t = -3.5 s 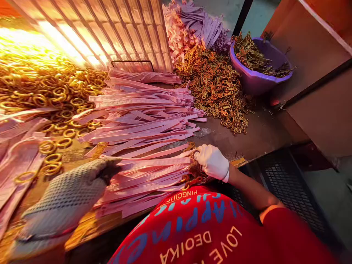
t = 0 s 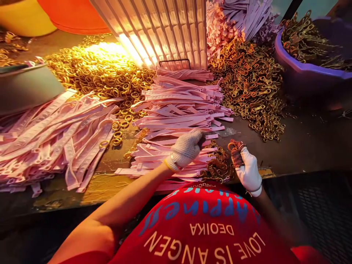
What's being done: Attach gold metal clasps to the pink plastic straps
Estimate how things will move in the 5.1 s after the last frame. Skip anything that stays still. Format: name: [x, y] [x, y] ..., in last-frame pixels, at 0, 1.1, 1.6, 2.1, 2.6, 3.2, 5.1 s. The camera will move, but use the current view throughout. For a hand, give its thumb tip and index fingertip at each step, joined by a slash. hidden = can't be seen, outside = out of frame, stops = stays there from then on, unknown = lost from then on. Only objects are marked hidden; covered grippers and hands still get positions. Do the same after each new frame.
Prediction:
gold metal clasp: [233, 145] [201, 148] [201, 154] [216, 150] hidden hidden hidden
pink plastic strap: [179, 134] [170, 145] [171, 146] [182, 149] hidden hidden hidden
gold metal clasp: hidden hidden hidden hidden [262, 115] [206, 149] [236, 135]
left hand: [207, 142]/[205, 142] [198, 156]/[202, 155] [196, 157]/[199, 157] [159, 154]/[168, 155] [185, 142]/[188, 141] [195, 144]/[194, 137] [213, 135]/[212, 137]
right hand: [233, 159]/[228, 145] [207, 149]/[206, 151] [210, 159]/[206, 156] [216, 155]/[215, 154] [262, 122]/[263, 118] [215, 158]/[203, 151] [235, 138]/[230, 134]

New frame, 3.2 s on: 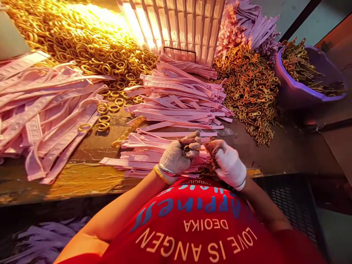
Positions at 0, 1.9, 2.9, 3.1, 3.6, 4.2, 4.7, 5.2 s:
gold metal clasp: [208, 146] [237, 136] [204, 140] [206, 139] [201, 141] hidden hidden hidden
pink plastic strap: hidden [176, 134] [164, 136] [165, 137] [163, 139] hidden hidden hidden
gold metal clasp: hidden hidden hidden hidden hidden [253, 116] [245, 121] [204, 142]
left hand: [197, 139]/[197, 133] [213, 133]/[211, 135] [205, 137]/[200, 142] [206, 145]/[204, 146] [201, 144]/[199, 148] [208, 150]/[203, 153] [190, 136]/[190, 129] [198, 144]/[199, 134]
right hand: [216, 155]/[204, 148] [237, 138]/[231, 134] [211, 149]/[207, 146] [211, 144]/[208, 142] [208, 150]/[202, 143] [249, 119]/[247, 117] [245, 122]/[242, 115] [200, 145]/[199, 132]

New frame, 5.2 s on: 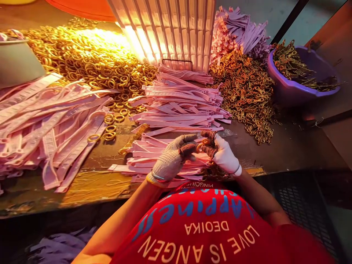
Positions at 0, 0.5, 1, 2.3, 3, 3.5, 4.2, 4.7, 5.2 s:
gold metal clasp: [203, 144] [208, 143] [205, 151] [218, 143] [211, 142] [206, 142] [206, 141] [204, 146] hidden
left hand: [198, 146]/[199, 136] [202, 146]/[201, 136] [208, 156]/[204, 146] [203, 130]/[203, 131] [208, 137]/[202, 145] [207, 143]/[204, 148] [201, 146]/[202, 149] [199, 147]/[199, 150] [183, 134]/[187, 138]
right hand: [200, 146]/[199, 134] [209, 152]/[202, 137] [209, 159]/[206, 157] [219, 152]/[215, 145] [218, 151]/[211, 146] [211, 147]/[208, 146] [213, 148]/[205, 142] [208, 153]/[206, 150] [244, 122]/[244, 121]

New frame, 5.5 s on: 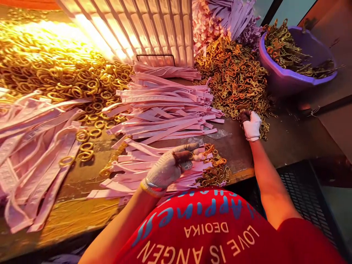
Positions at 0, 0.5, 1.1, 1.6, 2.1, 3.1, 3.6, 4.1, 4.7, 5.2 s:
gold metal clasp: [244, 117] [205, 149] [207, 149] [200, 152] [206, 143] [198, 145] [197, 146] hidden hidden hidden
pink plastic strap: hidden hidden hidden hidden [164, 127] [160, 147] [161, 146] hidden hidden hidden
gold metal clasp: hidden hidden hidden hidden hidden hidden hidden hidden [218, 132] [194, 144]
left hand: [193, 151]/[197, 146] [200, 155]/[199, 156] [201, 154]/[196, 160] [198, 146]/[194, 153] [193, 127]/[196, 123] [198, 151]/[194, 157] [196, 154]/[198, 152] [188, 140]/[194, 143] [191, 143]/[194, 140] [191, 145]/[197, 146]
right hand: [243, 114]/[242, 113] [200, 154]/[197, 143] [202, 155]/[202, 142] [200, 156]/[201, 154] [207, 153]/[201, 143] [208, 154]/[200, 148] [204, 156]/[197, 152] unknown

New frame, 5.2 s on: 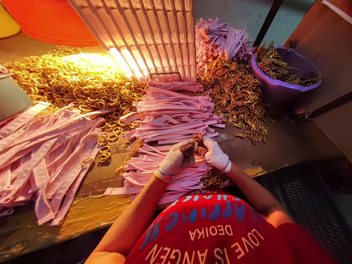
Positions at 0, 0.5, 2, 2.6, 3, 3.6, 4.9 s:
gold metal clasp: [198, 145] [199, 147] [204, 156] [206, 152] [210, 144] [219, 135] [198, 149]
pink plastic strap: hidden hidden hidden hidden hidden [173, 125] [173, 133]
left hand: [195, 145]/[200, 147] [191, 143]/[192, 146] [204, 150]/[197, 159] [207, 154]/[202, 154] [201, 138]/[201, 140] [198, 125]/[199, 125] [196, 154]/[194, 159]
right hand: [194, 148]/[189, 135] [201, 151]/[199, 140] [201, 168]/[205, 167] [206, 160]/[210, 163] [209, 147]/[206, 147] [217, 142]/[214, 136] [203, 157]/[198, 150]

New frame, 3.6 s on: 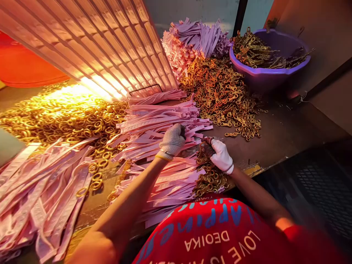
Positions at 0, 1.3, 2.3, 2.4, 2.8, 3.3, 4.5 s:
gold metal clasp: [207, 140] [187, 159] [204, 154] hidden hidden hidden hidden
pink plastic strap: [157, 139] [156, 149] [166, 159] hidden hidden hidden hidden
gold metal clasp: hidden hidden hidden [226, 132] [225, 137] [191, 166] [206, 143]
left hand: [184, 133]/[185, 133] [184, 165]/[184, 171] [157, 167]/[158, 164] [153, 165]/[162, 163] [174, 171]/[179, 159] [185, 174]/[178, 156] [185, 146]/[189, 143]
right hand: [206, 148]/[202, 142] [193, 167]/[187, 160] [209, 154]/[205, 150] [225, 140]/[222, 136] [226, 139]/[220, 135] [201, 177]/[185, 167] [206, 148]/[204, 143]

